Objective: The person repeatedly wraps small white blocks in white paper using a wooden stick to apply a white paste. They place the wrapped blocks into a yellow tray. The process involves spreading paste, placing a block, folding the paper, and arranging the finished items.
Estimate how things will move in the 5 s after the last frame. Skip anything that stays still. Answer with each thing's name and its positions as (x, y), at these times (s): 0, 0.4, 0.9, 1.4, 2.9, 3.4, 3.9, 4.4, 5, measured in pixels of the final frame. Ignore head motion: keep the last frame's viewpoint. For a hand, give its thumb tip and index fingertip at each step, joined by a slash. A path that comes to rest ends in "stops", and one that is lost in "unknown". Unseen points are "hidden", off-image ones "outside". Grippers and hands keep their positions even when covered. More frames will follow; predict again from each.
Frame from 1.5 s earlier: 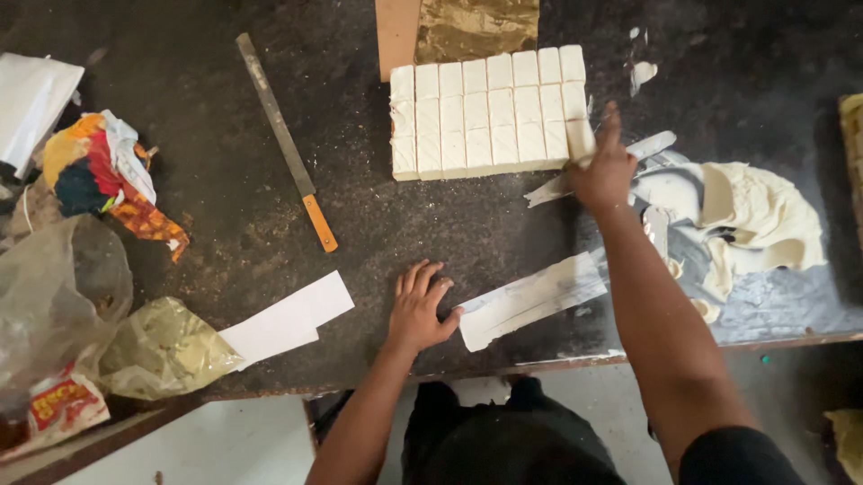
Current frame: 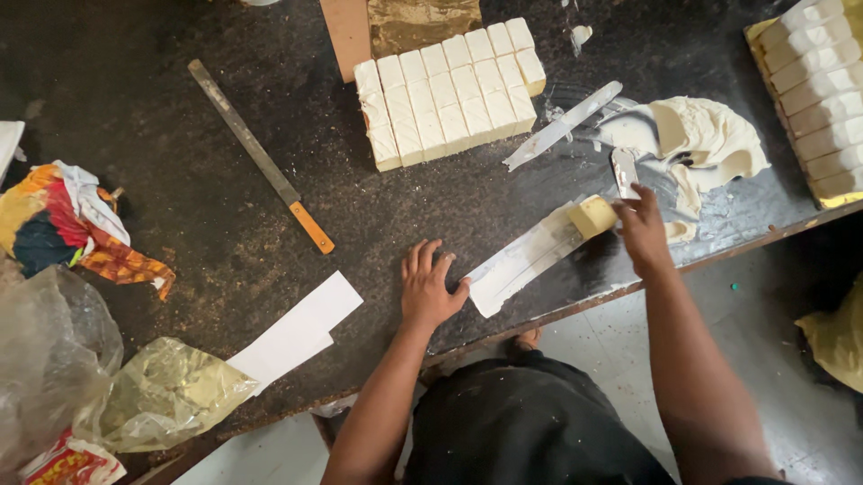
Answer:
white paper strip: (529, 259) (519, 262) (509, 266) (502, 272) (472, 294) (640, 300) outside outside outside
small white cake block: (592, 216) (568, 227) (540, 248) (524, 264) (472, 302) (689, 303) outside outside outside
left hand: (465, 280)/(451, 256) (467, 279)/(451, 257) (467, 277)/(452, 254) (469, 278)/(455, 254) (440, 304)/(417, 285) (654, 320)/(631, 233) (837, 191)/(790, 161) (836, 164)/(795, 125) outside
right hand: (617, 204)/(631, 184) (552, 245)/(591, 210) (528, 260)/(554, 239) (513, 273)/(539, 243) (469, 320)/(492, 289) (651, 342)/(663, 263) outside outside outside

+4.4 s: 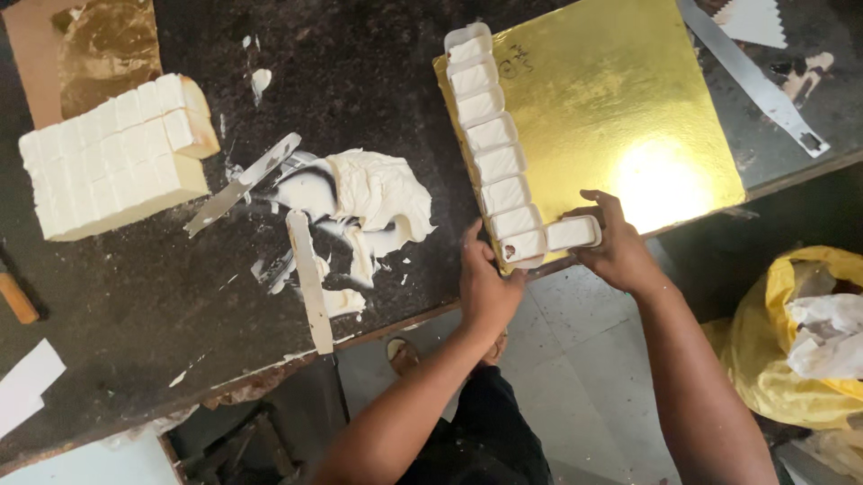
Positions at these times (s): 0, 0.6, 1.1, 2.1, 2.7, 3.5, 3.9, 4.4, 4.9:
white paper strip: (572, 233) (557, 237) (546, 230) hidden hidden hidden hidden hidden hidden
small white cake block: (572, 233) (557, 237) (546, 230) hidden hidden hidden hidden hidden hidden
white paper strip: (27, 377) (27, 377) (27, 377) (27, 377) (40, 350) (19, 342) (20, 344) (53, 321) (160, 276)
white paper strip: hidden hidden hidden hidden hidden hidden hidden (32, 316) (3, 340)
left hand: (523, 268)/(477, 223) (518, 272)/(515, 254) (511, 271)/(507, 262) (391, 371)/(371, 295) (27, 407)/(20, 398) (48, 333)/(41, 314) (44, 336)/(41, 321) (38, 358)/(20, 329) (26, 347)/(10, 324)
right hand: (572, 252)/(586, 193) (556, 282)/(548, 251) (547, 261)/(546, 251) (371, 344)/(364, 297) (85, 314)/(75, 282) (63, 309)/(57, 290) (56, 310)/(40, 301) (128, 264)/(134, 258) (226, 254)/(225, 227)

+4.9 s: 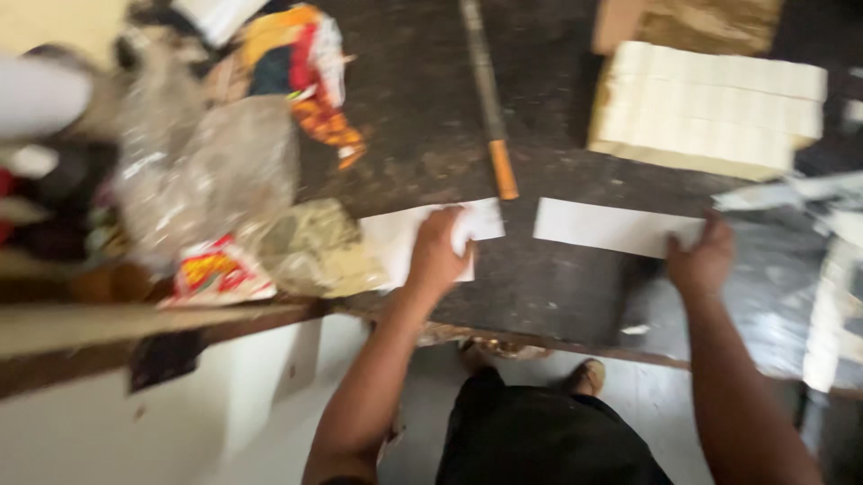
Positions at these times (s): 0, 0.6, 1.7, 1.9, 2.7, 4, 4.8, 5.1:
black-handled palette knife: (825, 330) (845, 361) (790, 406) outside outside (835, 377) (805, 360) outside
white paper strip: (618, 229) (669, 234) (764, 296) (765, 292) (752, 305) (716, 301) (731, 295) (721, 291)
left hand: (471, 241)/(473, 213) (615, 265)/(611, 243) (687, 290)/(734, 264) (686, 288)/(729, 267) (665, 328)/(689, 312) (638, 337)/(646, 316) (636, 336)/(632, 322) (630, 318)/(620, 314)
right hand: (669, 235)/(706, 212) (811, 387)/(829, 373) (732, 431)/(755, 394) outside (787, 377)/(778, 339) (755, 377)/(770, 350) (716, 367)/(717, 338) (796, 334)/(811, 307)

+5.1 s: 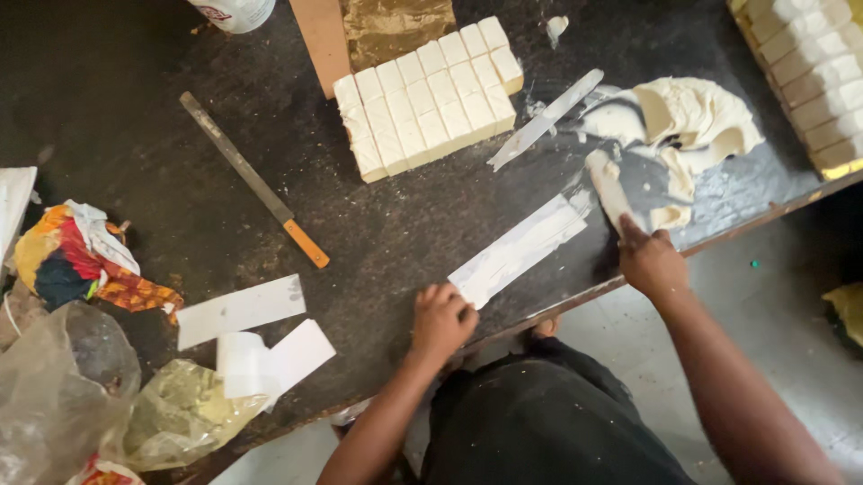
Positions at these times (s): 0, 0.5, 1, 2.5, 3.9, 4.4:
white paper strip: (518, 252) (509, 261) (511, 249) (498, 265) (488, 268) (479, 275)
small white cake block: (500, 108) (510, 110) (576, 170) (523, 252) (496, 265) (478, 284)
left hand: (473, 306)/(465, 306) (447, 279)/(427, 237) (448, 269)/(428, 227) (453, 274)/(435, 232) stops
right hand: (620, 244)/(622, 214) (508, 145)/(524, 87) (583, 185)/(615, 123) (523, 260)/(545, 230) (494, 274)/(522, 226) (481, 283)/(500, 258)

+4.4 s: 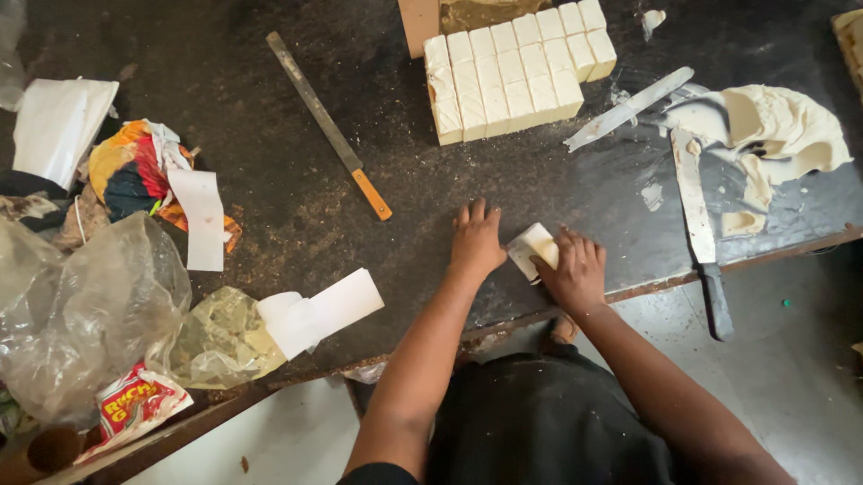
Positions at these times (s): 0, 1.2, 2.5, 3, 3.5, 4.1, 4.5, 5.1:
black-handled palette knife: (700, 233) (700, 233) (700, 233) (700, 233) (700, 233) (693, 178) (676, 188) (684, 220)
white paper strip: (533, 252) outside hidden hidden hidden outside stops
small white cake block: (542, 252) outside hidden hidden hidden outside stops
white paper strip: (201, 218) (201, 218) (201, 218) (201, 218) (425, 188) (485, 157) (441, 225) (545, 172)
left hand: (500, 248)/(498, 209) (854, 251)/(826, 204) (619, 227)/(582, 172) (254, 324)/(224, 336) (353, 216)/(309, 208) (539, 187)/(541, 178) (490, 212)/(475, 204) (590, 146)/(595, 145)
right hand: (534, 260)/(559, 236) outside (661, 197)/(591, 190) (138, 175)/(177, 143) (390, 165)/(404, 137) (693, 223)/(712, 184) (670, 220)/(695, 171) (678, 262)/(674, 225)

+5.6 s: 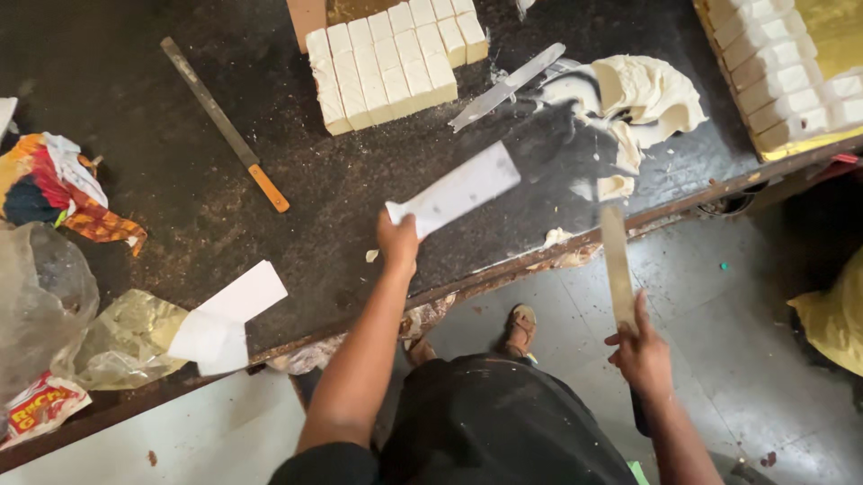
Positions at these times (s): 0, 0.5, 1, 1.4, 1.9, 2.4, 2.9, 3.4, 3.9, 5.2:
black-handled palette knife: (623, 310) (558, 267) (571, 212) (558, 207) (471, 276) (479, 261) (549, 192) (559, 239) (519, 246) (548, 177)
white paper strip: (454, 191) (472, 200) (484, 206) (489, 212) (497, 205) (497, 214) (487, 230) (488, 227) (493, 219) (475, 240)
small white cake block: (442, 78) (442, 78) (442, 78) (442, 78) (442, 78) (442, 78) (442, 78) (442, 78) (442, 78) (467, 87)
left hand: (414, 215)/(407, 203) (435, 236)/(419, 209) (438, 247)/(434, 228) (437, 247)/(431, 226) (429, 266)/(425, 251) (425, 270)/(422, 261) (425, 270)/(420, 266) (423, 244)/(412, 248) (427, 243)/(414, 246) (406, 250)/(371, 204)
right hand: (624, 332)/(644, 296) (565, 280)/(554, 258) (569, 233)/(566, 200) (553, 222)/(556, 202) (484, 304)/(476, 278) (491, 285)/(486, 259) (552, 214)/(552, 189) (567, 255)/(567, 250) (528, 261)/(518, 244) (473, 111)/(498, 57)

